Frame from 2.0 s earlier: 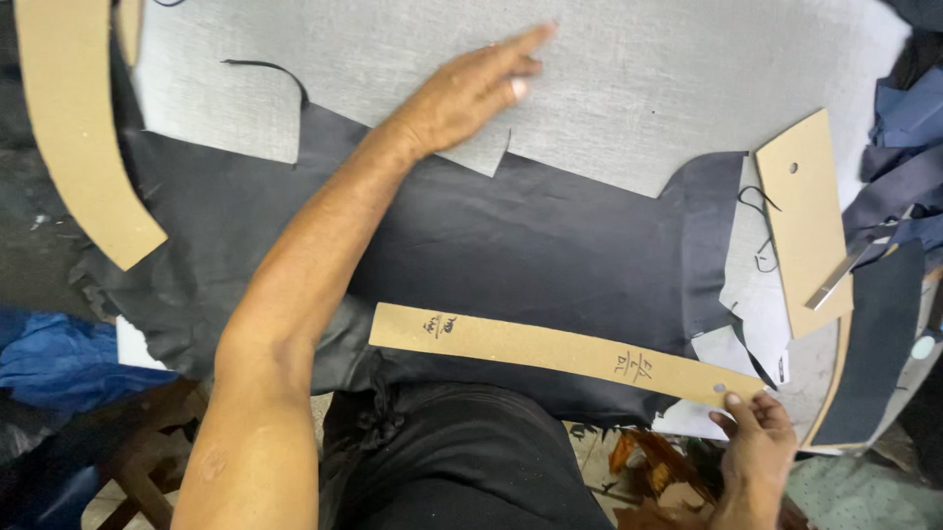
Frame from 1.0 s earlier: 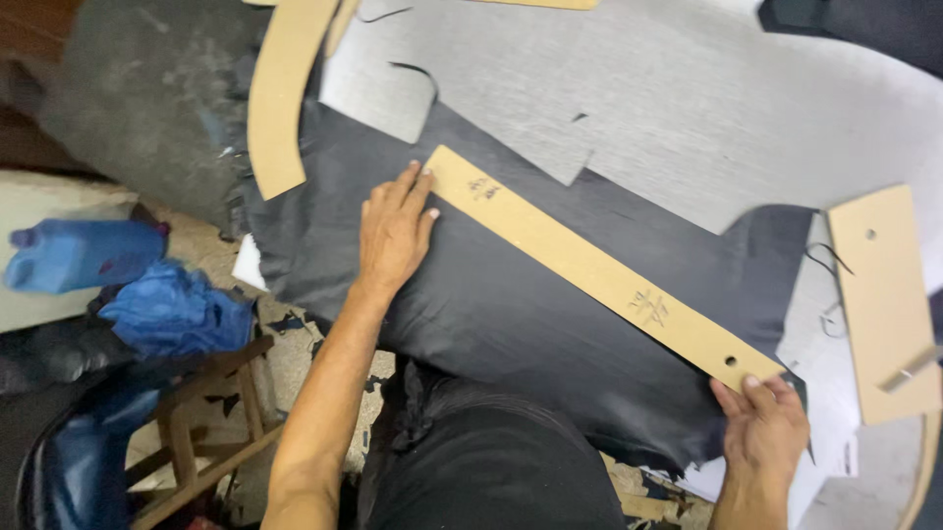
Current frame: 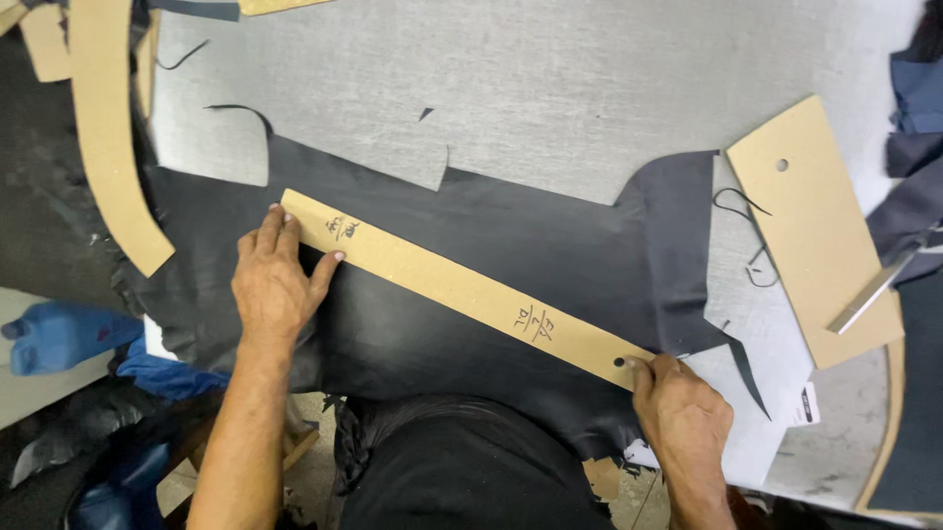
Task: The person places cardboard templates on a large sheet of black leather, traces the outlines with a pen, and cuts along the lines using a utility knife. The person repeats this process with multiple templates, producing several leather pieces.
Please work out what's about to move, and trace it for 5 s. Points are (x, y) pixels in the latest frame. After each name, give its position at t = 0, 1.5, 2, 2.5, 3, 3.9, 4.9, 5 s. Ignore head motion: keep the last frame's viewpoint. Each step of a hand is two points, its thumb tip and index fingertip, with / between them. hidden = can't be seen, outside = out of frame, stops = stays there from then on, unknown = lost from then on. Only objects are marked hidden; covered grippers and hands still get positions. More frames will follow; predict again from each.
long straight cardboard template: (466, 290) (452, 291) (472, 283) (456, 257) (467, 243) (462, 251) (463, 257) (463, 259)
left hand: (330, 256)/(288, 219) (337, 264)/(294, 225) (350, 256)/(293, 212) (336, 261)/(268, 231) (346, 264)/(275, 241) (288, 281)/(267, 252) stops
right hand: (632, 368)/(652, 381) (631, 229)/(667, 161) (697, 195)/(717, 145) (706, 336)/(719, 323) (649, 273)/(666, 248) (647, 279)/(661, 263) stops

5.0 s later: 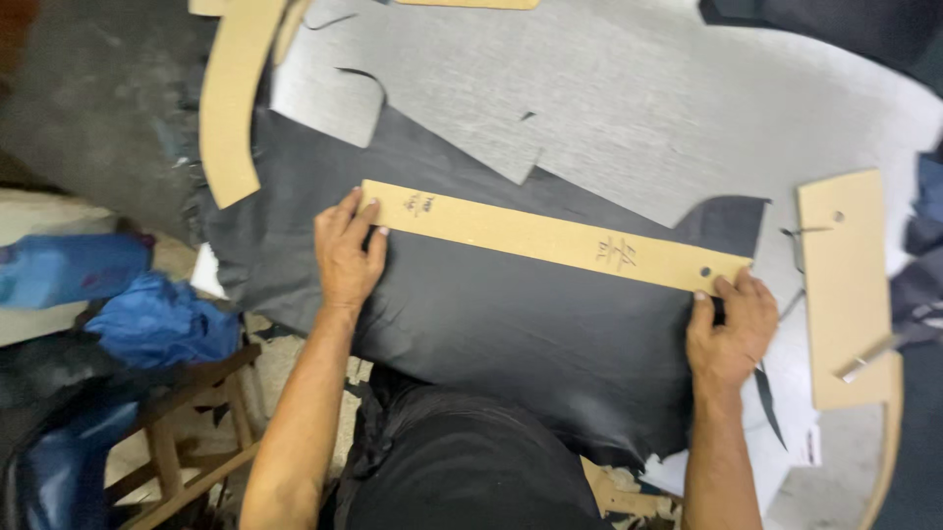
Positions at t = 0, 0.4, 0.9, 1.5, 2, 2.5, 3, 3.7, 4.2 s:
long straight cardboard template: (553, 238) (547, 245) (540, 247) (533, 236) (552, 243) (546, 231) (540, 224) (542, 217) (572, 221)
left hand: (381, 229)/(374, 202) (389, 228)/(387, 198) (388, 227)/(367, 198) (388, 235)/(369, 210) (373, 236)/(357, 215) (384, 228)/(376, 197) (387, 229)/(376, 203) (391, 228)/(382, 203) (397, 226)/(382, 196)
right hand: (703, 294)/(721, 281) (708, 310)/(728, 298) (692, 303)/(712, 291) (705, 281)/(727, 265) (698, 281)/(725, 271) (698, 280)/(726, 263) (709, 273)/(738, 255) (717, 268)/(747, 251) (742, 275)/(769, 260)

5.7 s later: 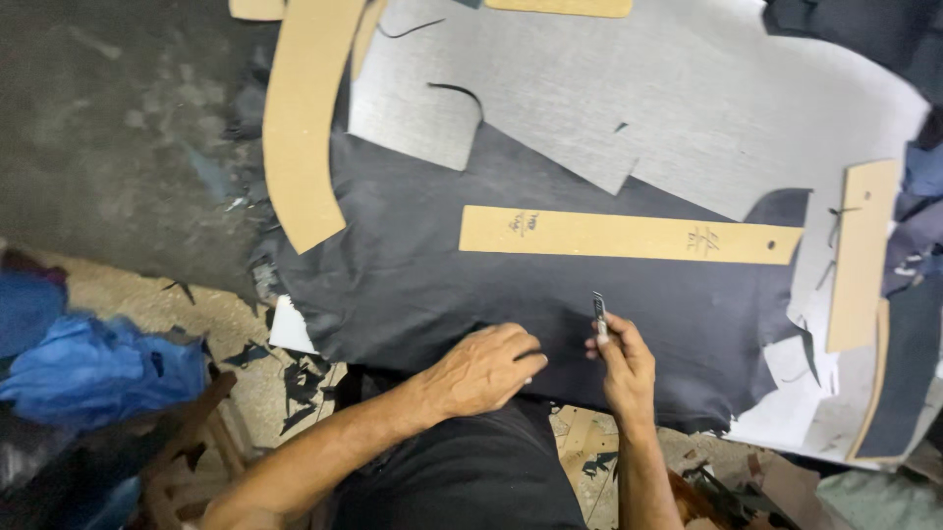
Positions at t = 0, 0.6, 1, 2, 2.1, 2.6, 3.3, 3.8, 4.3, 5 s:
metal utility knife: (600, 322) (512, 225) (480, 212) (817, 275) (856, 288) (799, 283) (844, 307) (552, 312) (492, 265) (553, 268)
left hand: (530, 377)/(540, 358) (560, 319)/(540, 256) (557, 316)/(545, 270) (688, 336)/(702, 285) (695, 337)/(709, 286) (776, 297)/(803, 269) (774, 291)/(803, 268) (574, 235)/(569, 234) (553, 234)/(563, 236) (522, 230)/(558, 238)
right hand: (602, 330)/(600, 308) (537, 234)/(520, 217) (507, 237)/(490, 208) (825, 293)/(818, 267) (867, 299)/(866, 282) (798, 299)/(804, 286) (865, 336)/(851, 320) (560, 333)/(561, 306) (492, 268)/(498, 251) (544, 290)/(527, 259)

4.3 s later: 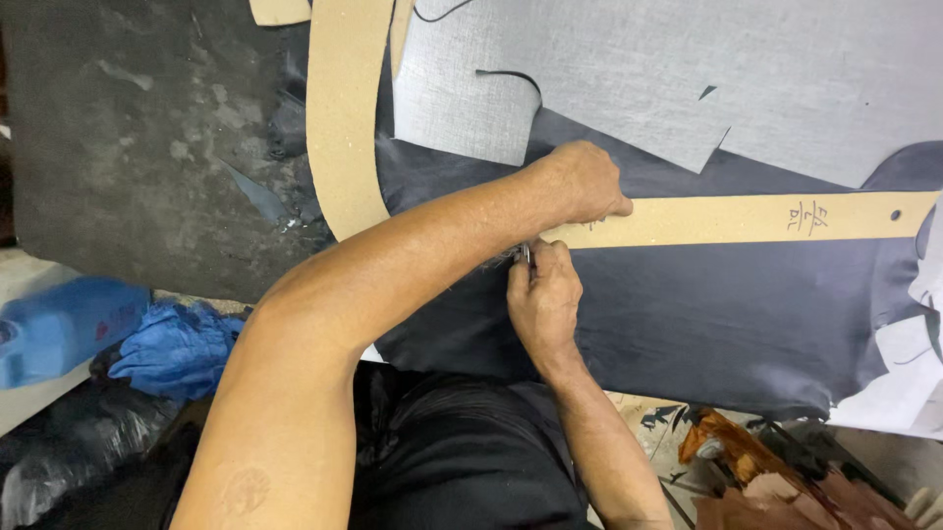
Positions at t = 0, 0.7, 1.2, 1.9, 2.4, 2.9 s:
long straight cardboard template: (737, 219) (737, 219) (737, 219) (852, 13) outside outside
metal utility knife: (525, 258) (594, 255) (938, 273) (879, 206) hidden hidden
long black leather strip: hidden hidden hidden hidden (860, 155) outside
left hand: (589, 213)/(601, 213) (555, 213)/(595, 217) (524, 222)/(603, 230) (645, 84)/(690, 41) (650, 210)/(668, 194) outside
right hand: (524, 262)/(530, 242) (583, 280)/(563, 248) (935, 280)/(899, 255) (872, 208)/(885, 210) unknown

